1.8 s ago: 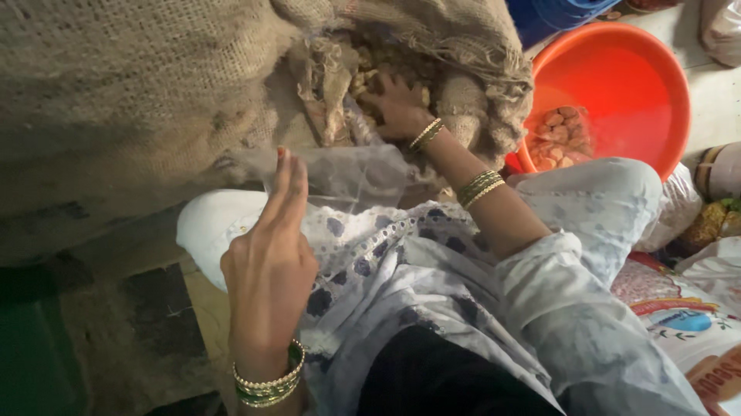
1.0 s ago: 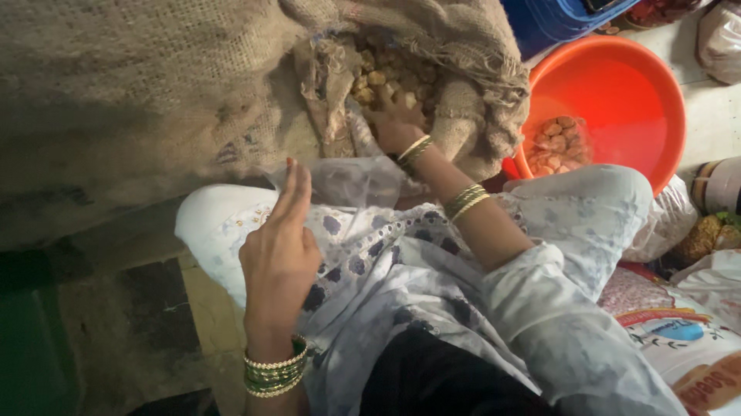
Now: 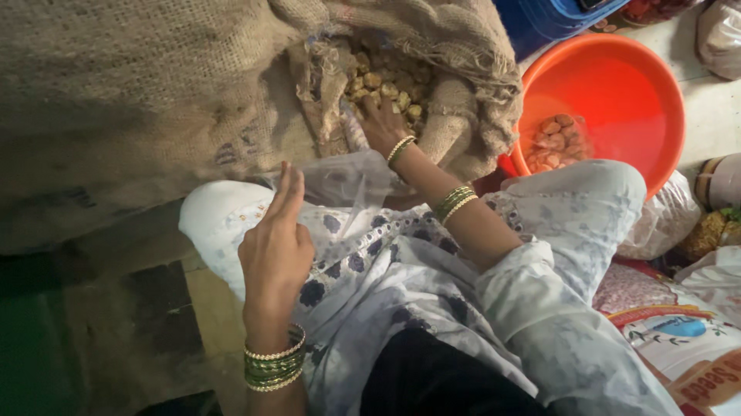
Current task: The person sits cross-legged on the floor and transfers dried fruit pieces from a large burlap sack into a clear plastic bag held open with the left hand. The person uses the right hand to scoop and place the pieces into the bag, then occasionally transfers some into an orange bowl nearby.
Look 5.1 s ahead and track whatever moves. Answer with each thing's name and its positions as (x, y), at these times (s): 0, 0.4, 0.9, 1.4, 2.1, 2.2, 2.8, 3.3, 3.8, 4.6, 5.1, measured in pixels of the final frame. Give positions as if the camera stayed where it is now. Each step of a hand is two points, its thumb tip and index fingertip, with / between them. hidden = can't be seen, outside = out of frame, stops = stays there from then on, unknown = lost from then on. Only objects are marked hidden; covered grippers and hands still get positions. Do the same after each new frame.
clear plastic bag: (339, 183) (337, 184) (337, 177) (306, 186) (333, 186) (334, 185) (338, 183) (338, 188) (340, 189) (336, 187) (334, 187)
handful of yellow dried pieces: hidden (392, 99) (397, 63) (367, 183) (329, 198) stops
left hand: (294, 227)/(294, 166) (293, 229)/(293, 166) (307, 217)/(301, 156) (341, 222)/(334, 161) (314, 222)/(294, 159) (313, 223)/(295, 159) (316, 223)/(300, 160) (318, 226)/(302, 162) (319, 226)/(304, 163) (312, 225)/(297, 159) (312, 226)/(300, 161)
right hand: (373, 125)/(353, 108) (382, 125)/(374, 112) (393, 91)/(404, 68) (356, 175)/(351, 159) (392, 138)/(375, 109) (389, 143)/(366, 115) (383, 146)/(362, 116) (380, 139)/(372, 129) (385, 118)/(383, 93) (387, 121)/(380, 91) (400, 124)/(376, 99)

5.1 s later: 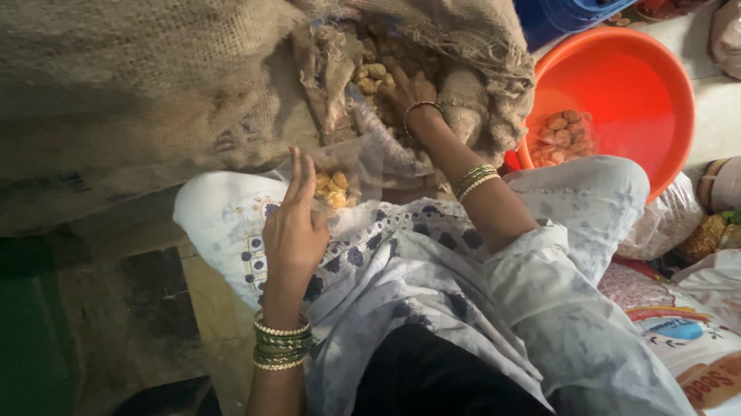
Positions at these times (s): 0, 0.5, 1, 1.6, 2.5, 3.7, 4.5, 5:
clear plastic bag: (337, 177) (340, 176) (333, 181) (318, 176) (343, 167) (342, 169) (336, 175) (338, 174)
handful of yellow dried pieces: hidden hidden (394, 62) (332, 190) hidden hidden hidden hidden
left hand: (313, 216)/(303, 148) (312, 215)/(304, 149) (317, 210)/(301, 150) (323, 215)/(299, 149) (324, 205)/(311, 145) stops
right hand: (406, 113)/(382, 87) (390, 98)/(382, 89) (387, 99)/(384, 74) (318, 189)/(312, 160) (331, 72)/(331, 48) (361, 87)/(354, 54) (312, 109)/(302, 86) (376, 83)/(366, 70)

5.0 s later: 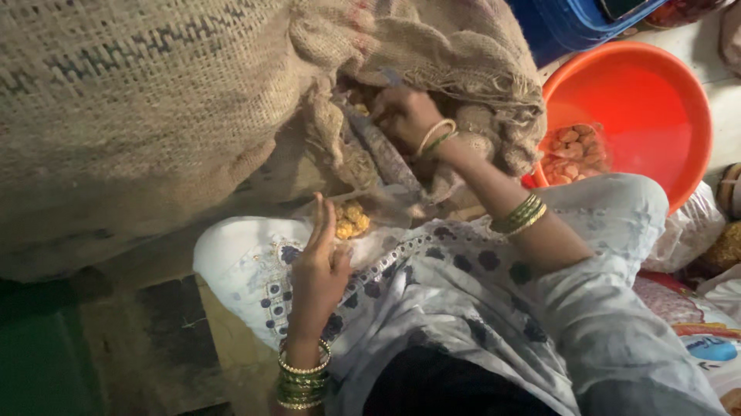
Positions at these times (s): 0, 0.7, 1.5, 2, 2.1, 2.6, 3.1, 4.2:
handful of yellow dried pieces: hidden hidden hidden hidden hidden (401, 115) (411, 131) hidden
left hand: (346, 247)/(326, 198) (344, 251)/(327, 199) (348, 250)/(330, 199) (342, 253)/(328, 198) (342, 254)/(328, 198) (341, 257)/(322, 198) (342, 252)/(316, 197) (328, 242)/(320, 174)
right hand: (387, 114)/(377, 102) (376, 127)/(365, 90) (397, 127)/(388, 93) (396, 146)/(374, 119) (393, 145)/(372, 123) (402, 154)/(380, 134) (415, 163)/(399, 137) (396, 142)/(388, 116)

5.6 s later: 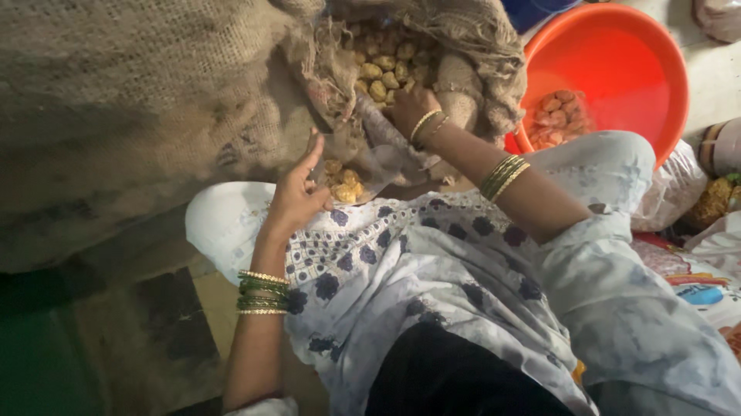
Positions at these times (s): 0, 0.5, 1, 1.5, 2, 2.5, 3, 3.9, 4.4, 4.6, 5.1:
clear plastic bag: (351, 172) (350, 176) (345, 174) (339, 179) (334, 178) (332, 179) (337, 183) (336, 171) stops
handful of yellow dried pieces: hidden hidden hidden hidden hidden (408, 94) (390, 84) hidden hidden hidden hidden
left hand: (323, 193)/(320, 130) (323, 193)/(320, 131) (321, 191)/(305, 131) (319, 193)/(307, 132) (311, 202)/(299, 141) (312, 203)/(297, 142) (319, 202)/(301, 148) (318, 204)/(296, 142) stops
right hand: (396, 117)/(395, 117) (398, 125)/(396, 120) (411, 135)/(403, 118) (407, 120)/(403, 115) (405, 113)/(403, 105) (421, 126)/(417, 119) (379, 111)/(372, 95) (369, 140)/(363, 134) (380, 97)/(370, 70) (390, 98)/(378, 67) (387, 98)/(372, 68)

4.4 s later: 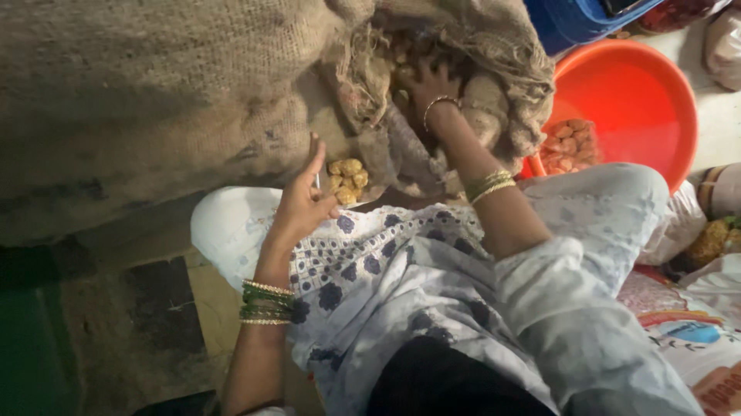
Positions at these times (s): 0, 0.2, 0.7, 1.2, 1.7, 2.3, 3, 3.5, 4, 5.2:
handful of yellow dried pieces: hidden hidden hidden hidden hidden hidden hidden (445, 81) (342, 165) hidden
right hand: (400, 101)/(394, 74) (409, 104)/(400, 72) (405, 104)/(394, 72) (420, 121)/(386, 86) (407, 106)/(397, 94) (412, 121)/(395, 99) (409, 116)/(393, 97) (444, 107)/(432, 63) (341, 167)/(333, 150) (400, 113)/(388, 88)

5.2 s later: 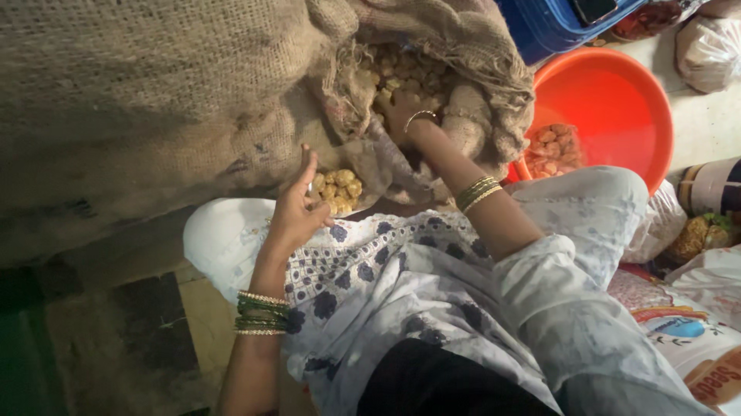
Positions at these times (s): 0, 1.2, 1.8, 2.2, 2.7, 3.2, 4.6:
right hand: (388, 125)/(376, 100) (373, 111)/(370, 96) (378, 120)/(370, 107) (381, 125)/(372, 112) (384, 117)/(380, 108) (385, 118)/(381, 115) (373, 154)/(362, 143)

